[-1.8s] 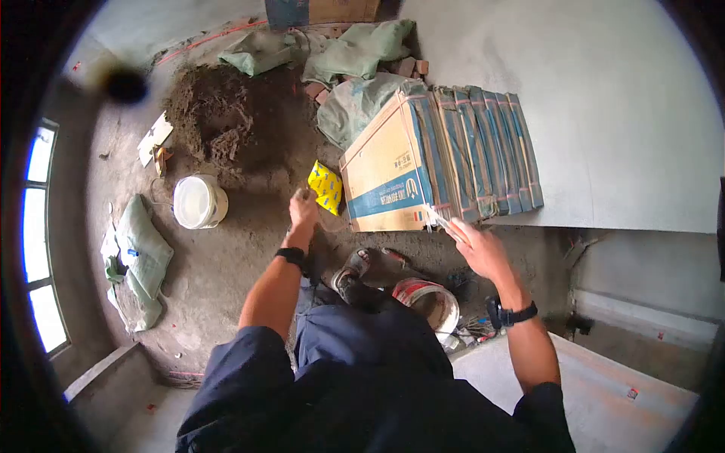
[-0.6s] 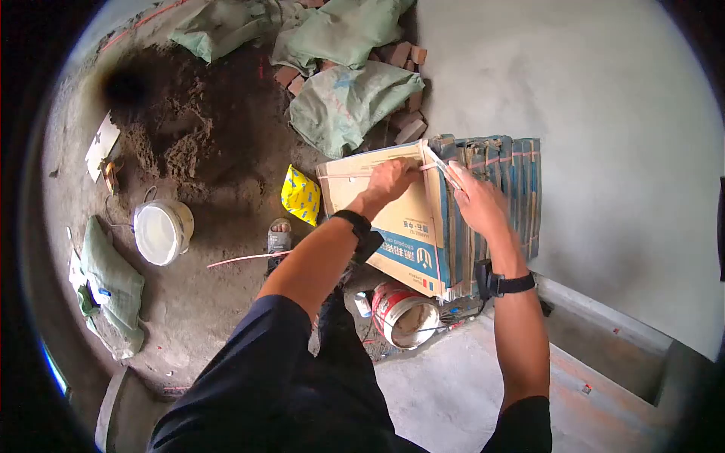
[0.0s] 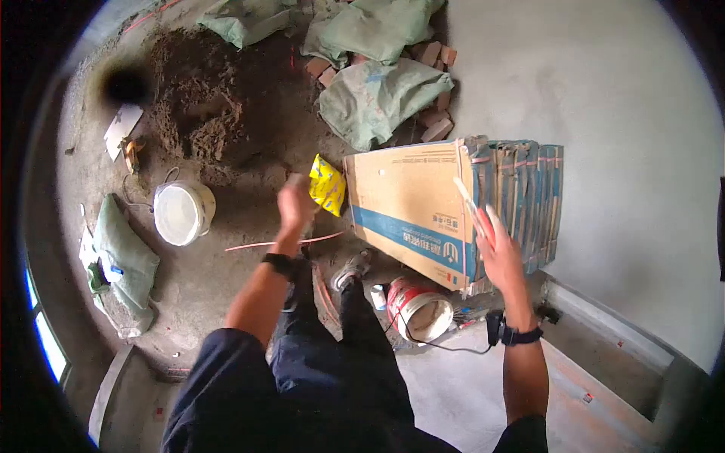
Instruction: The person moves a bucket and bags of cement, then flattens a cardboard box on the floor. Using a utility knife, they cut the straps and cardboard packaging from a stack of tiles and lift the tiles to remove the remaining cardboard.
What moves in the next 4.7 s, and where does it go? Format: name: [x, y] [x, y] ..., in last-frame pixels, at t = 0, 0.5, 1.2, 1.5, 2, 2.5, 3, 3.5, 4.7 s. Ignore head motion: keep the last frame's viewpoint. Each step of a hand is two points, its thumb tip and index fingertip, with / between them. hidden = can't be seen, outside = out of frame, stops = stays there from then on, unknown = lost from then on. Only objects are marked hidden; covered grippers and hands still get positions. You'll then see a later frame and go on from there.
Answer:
red utility knife: [473, 213] [449, 311] [461, 299] [458, 302] [457, 299] [420, 307] [368, 257] [359, 242] [356, 247]
pink plastic strap: [312, 168] [261, 170] stops
pink plastic strap: [462, 215] [462, 215] [438, 214] [433, 201] [423, 187] [423, 181] stops
left hand: [308, 183]/[307, 183] [367, 221]/[373, 204] [461, 282]/[460, 281] [457, 282]/[459, 281] [462, 283]/[462, 284] [339, 232]/[342, 229] [357, 227]/[358, 226] [353, 223]/[354, 220] [341, 223]/[348, 219]
right hand: [482, 235]/[490, 205] [451, 329]/[462, 312] [467, 321]/[478, 310] [462, 324]/[471, 314] [464, 321]/[473, 312] [427, 324]/[434, 314] [368, 265]/[374, 257] [358, 247]/[365, 239] [357, 255]/[362, 250]

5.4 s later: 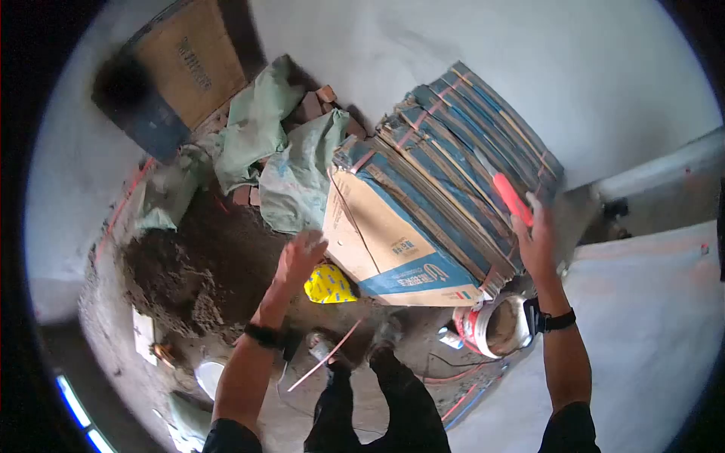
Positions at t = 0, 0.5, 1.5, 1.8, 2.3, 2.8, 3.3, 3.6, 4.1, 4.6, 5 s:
brown and blue cardboard tile box: [391, 243] [410, 245] [359, 300] [340, 311] [333, 308] [308, 343] [331, 320] [303, 347] [308, 353] [301, 333] [303, 336]
bundle of pale ceramic tiles: hidden hidden [399, 266] [367, 277] [369, 271] [371, 303] [367, 283] [356, 295] [361, 297] [356, 290] [356, 290]
pink plastic strap: [353, 221] hidden hidden hidden hidden hidden [352, 271] [305, 265] [332, 326] [360, 329] [360, 329]
left hand: [324, 250]/[318, 240] [361, 141]/[346, 143] [285, 218]/[283, 203] [273, 230]/[272, 216] [291, 192]/[294, 187] [328, 295]/[335, 282] [268, 248]/[272, 247] [238, 317]/[262, 287] [237, 336]/[260, 302] [234, 307]/[238, 289] [246, 317]/[262, 301]
right hand: [516, 221]/[527, 203] [506, 279]/[508, 270] [453, 354]/[460, 338] [449, 343]/[457, 324] [390, 320]/[402, 327] [357, 380]/[364, 361] [430, 363]/[427, 356] [412, 344]/[420, 334] [426, 382]/[433, 364] [372, 423]/[385, 419] [353, 395]/[355, 365]

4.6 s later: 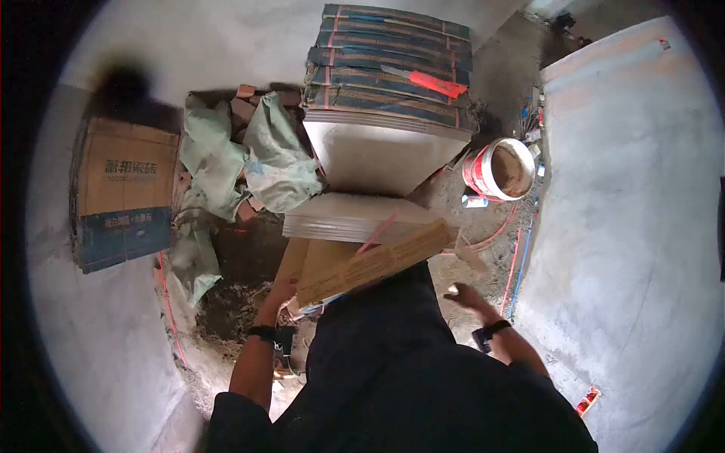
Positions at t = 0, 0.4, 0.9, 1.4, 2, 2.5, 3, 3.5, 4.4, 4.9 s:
brown and blue cardboard tile box: [357, 270] [356, 271] [365, 256] [377, 254] [383, 249] [418, 278] [492, 360] [544, 399] [577, 341] [577, 334]
bundle of pale ceramic tiles: [357, 217] [357, 217] [383, 209] [386, 181] [375, 166] stops
left hand: [303, 287]/[296, 274] [314, 286]/[316, 268] [319, 223]/[312, 184] [321, 186]/[314, 155] [319, 185]/[312, 145] [325, 274]/[334, 274] [414, 287]/[418, 280] [431, 331]/[422, 309] [584, 327]/[601, 315] [592, 322]/[608, 318]
right hand: [442, 301]/[450, 293] [403, 283]/[390, 263] [409, 274]/[405, 267] [408, 296]/[405, 292] [415, 296]/[412, 293] [470, 323]/[460, 314] [509, 404]/[511, 390] [551, 409]/[557, 403] [558, 402]/[566, 403] [532, 380]/[538, 381]

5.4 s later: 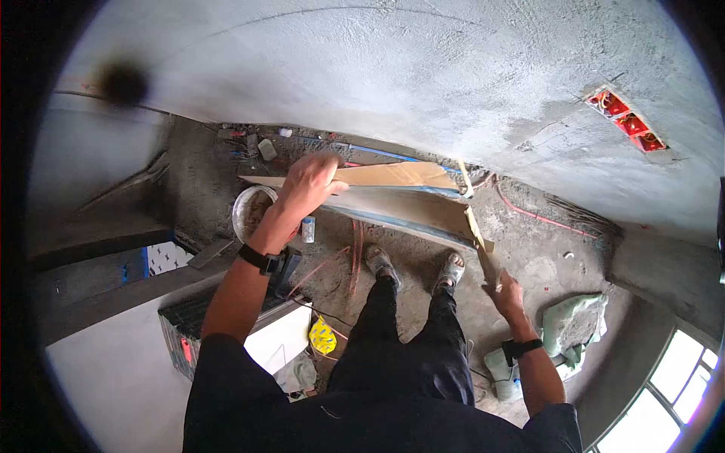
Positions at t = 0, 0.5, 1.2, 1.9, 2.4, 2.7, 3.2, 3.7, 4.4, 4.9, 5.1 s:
brown and blue cardboard tile box: [391, 202] [395, 241] [406, 215] [399, 221] [397, 206] [397, 208] [410, 212] [417, 208] stops
left hand: [344, 186]/[336, 163] [358, 246]/[353, 224] [415, 188]/[417, 166] [353, 260]/[354, 264] [355, 252]/[345, 251] [350, 260]/[342, 270] [353, 269]/[345, 263] [358, 260]/[351, 259] [431, 187]/[429, 171] stops
right hand: [484, 287]/[495, 274] [474, 311]/[468, 303] [468, 250]/[469, 251] [450, 176]/[452, 178] [464, 176]/[464, 171] [466, 176]/[469, 171] [473, 199]/[480, 195] [479, 196]/[483, 189] [479, 214]/[487, 215] [472, 194]/[480, 185] [453, 184]/[461, 173]

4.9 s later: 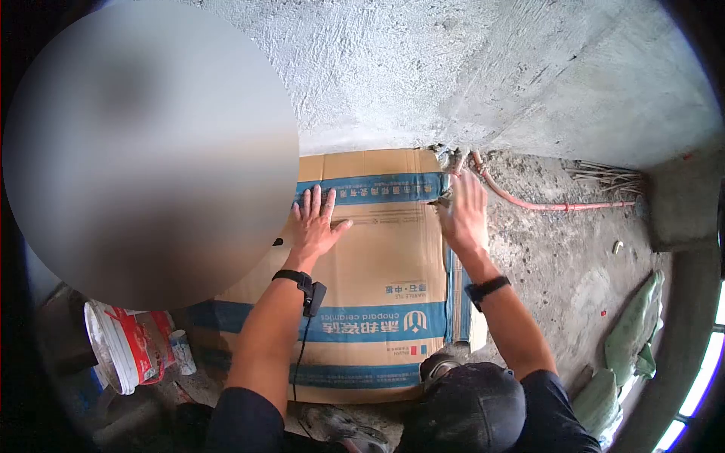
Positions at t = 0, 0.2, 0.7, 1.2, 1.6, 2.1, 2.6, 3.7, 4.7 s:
brown and blue cardboard tile box: [351, 272] [346, 273] [358, 276] [354, 279] [331, 287] [276, 290] stops
left hand: [347, 224]/[330, 190] [348, 224]/[331, 190] [348, 224]/[331, 191] [342, 249]/[325, 219] [340, 245]/[320, 211] outside unknown
right hand: [444, 208]/[457, 177] [392, 200]/[402, 170] [480, 277]/[493, 273] [492, 258]/[501, 264] [445, 283]/[458, 253] outside/[592, 445] unknown

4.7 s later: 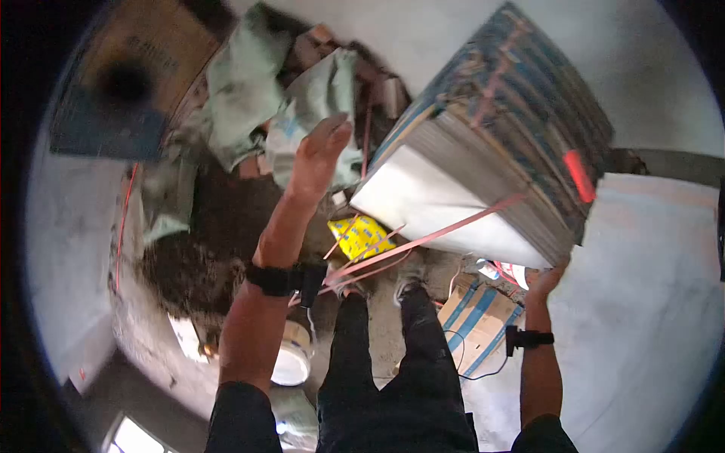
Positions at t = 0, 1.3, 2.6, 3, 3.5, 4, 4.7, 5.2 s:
red utility knife: [578, 176] [578, 176] [570, 162] [578, 196] [520, 260] [527, 246] [510, 241] [511, 231]
bundle of pale ceramic tiles: [453, 210] [456, 286] [444, 337] [443, 336] [456, 329] stops
bundle of pale ceramic tiles: [487, 181] [469, 249] [451, 271] [443, 266] [472, 271] stops
pink plastic strap: hidden hidden hidden hidden hidden [526, 189] [511, 200] [512, 201]
left hand: [349, 127]/[347, 117] [420, 195]/[403, 188] [378, 264]/[371, 238] [378, 270]/[374, 243] [490, 205]/[512, 179] [494, 200]/[514, 174] [495, 189]/[493, 185] [488, 192]/[498, 188]
right hand: [564, 255]/[560, 243] [542, 309]/[541, 294] [587, 189]/[601, 169] [591, 213]/[597, 195] [527, 268]/[533, 255] [537, 252]/[541, 240] [519, 255]/[528, 248] [525, 246]/[534, 236]

